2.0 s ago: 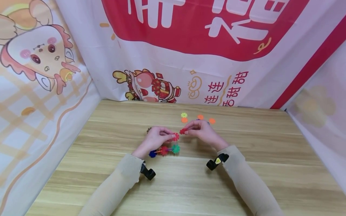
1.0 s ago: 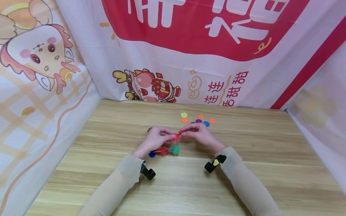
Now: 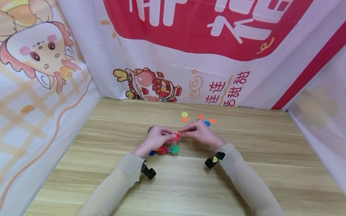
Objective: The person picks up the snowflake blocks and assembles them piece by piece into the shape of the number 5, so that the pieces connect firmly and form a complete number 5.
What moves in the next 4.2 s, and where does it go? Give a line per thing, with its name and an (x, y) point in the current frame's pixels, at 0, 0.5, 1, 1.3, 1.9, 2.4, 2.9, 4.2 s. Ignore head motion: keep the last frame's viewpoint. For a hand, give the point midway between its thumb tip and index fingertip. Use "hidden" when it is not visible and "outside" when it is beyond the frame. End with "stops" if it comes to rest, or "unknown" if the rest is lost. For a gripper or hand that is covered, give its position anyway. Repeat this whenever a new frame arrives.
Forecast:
orange snowflake block: (185, 119) (185, 119) (184, 119) (185, 119) (185, 119) (187, 122) (187, 126) (184, 129)
right hand: (178, 132) (184, 118) (182, 119) (182, 120) (182, 118) (185, 121) (184, 125) (182, 128)

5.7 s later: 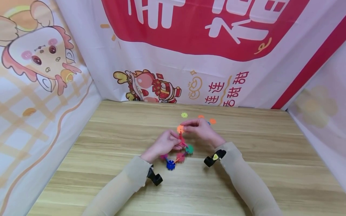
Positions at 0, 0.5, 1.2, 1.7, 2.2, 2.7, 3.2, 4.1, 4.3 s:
yellow snowflake block: (184, 115) (184, 115) (184, 115) (184, 115) (183, 116) (184, 119) (187, 121) (184, 126) (184, 127)
left hand: (176, 139) (176, 134) (172, 127) (173, 126) (174, 126) (174, 126) (174, 126) (176, 128) (176, 129)
right hand: (179, 127) (180, 127) (183, 113) (182, 114) (181, 116) (182, 117) (185, 121) (183, 125) (183, 126)

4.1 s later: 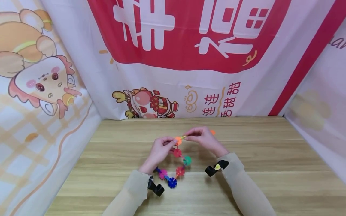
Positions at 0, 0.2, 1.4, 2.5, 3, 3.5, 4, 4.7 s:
right hand: (181, 136) (181, 137) (182, 139) (190, 138) (189, 132) (188, 131) (188, 133) (187, 135)

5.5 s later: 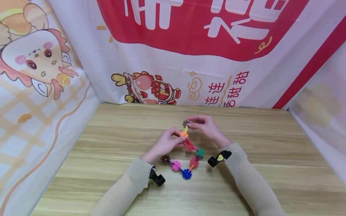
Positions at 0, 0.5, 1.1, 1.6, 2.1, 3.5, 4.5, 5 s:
multicolored snowflake block chain: (200, 154) (202, 153) (192, 149) (192, 148) (193, 148) (194, 149) (196, 150) (195, 153)
red snowflake block: (187, 141) (187, 145) (177, 140) (178, 140) (178, 140) (181, 139) (181, 141) (179, 143)
orange snowflake block: (184, 136) (183, 140) (173, 136) (175, 136) (175, 135) (177, 133) (178, 135) (176, 138)
yellow snowflake block: (185, 130) (185, 133) (174, 130) (175, 130) (176, 129) (179, 127) (180, 129) (179, 131)
brown snowflake block: (186, 124) (184, 127) (174, 123) (176, 123) (177, 122) (180, 121) (182, 123) (183, 126)
purple snowflake block: hidden hidden hidden (199, 123) (199, 123) (195, 123) (187, 121) (188, 124)
left hand: (182, 137) (179, 131) (171, 125) (172, 124) (173, 123) (176, 121) (178, 122) (178, 124)
right hand: (185, 121) (184, 125) (190, 119) (197, 120) (197, 123) (193, 122) (186, 121) (185, 124)

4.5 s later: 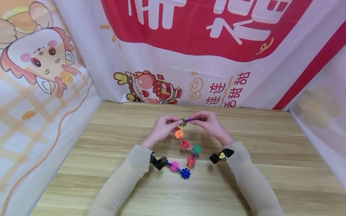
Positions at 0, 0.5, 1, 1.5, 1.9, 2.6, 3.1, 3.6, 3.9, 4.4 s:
light blue snowflake block: (208, 127) (208, 127) (208, 127) (208, 127) (207, 126) (207, 125) (198, 121) (196, 123) stops
right hand: (187, 120) (186, 124) (194, 118) (207, 124) (205, 126) (204, 123) (197, 119) (195, 120) stops

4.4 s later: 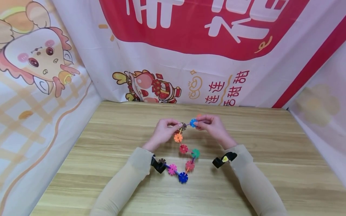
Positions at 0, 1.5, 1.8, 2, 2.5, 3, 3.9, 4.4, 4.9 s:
multicolored snowflake block chain: (195, 154) (211, 157) (210, 157) (211, 156) (207, 155) stops
red snowflake block: (181, 143) (196, 151) (194, 152) (193, 153) (190, 153) stops
orange snowflake block: (178, 138) (192, 147) (189, 149) (188, 149) (185, 149) stops
yellow snowflake block: (181, 131) (191, 141) (187, 142) (185, 143) (183, 142) stops
brown snowflake block: (183, 127) (188, 134) (186, 136) (184, 136) (181, 136) stops
purple snowflake block: (188, 125) (190, 130) (188, 131) (186, 133) (183, 132) stops
light blue snowflake block: (194, 123) (191, 124) (191, 125) (189, 127) (186, 126) stops
orange snowflake block: hidden hidden hidden hidden hidden (214, 122) (204, 119) (194, 123) (192, 124)
left hand: (179, 125) (185, 136) (182, 134) (182, 128) (181, 126) stops
right hand: (192, 121) (190, 121) (189, 122) (188, 123) (196, 118) (212, 119) (201, 119) (192, 122) (190, 124)

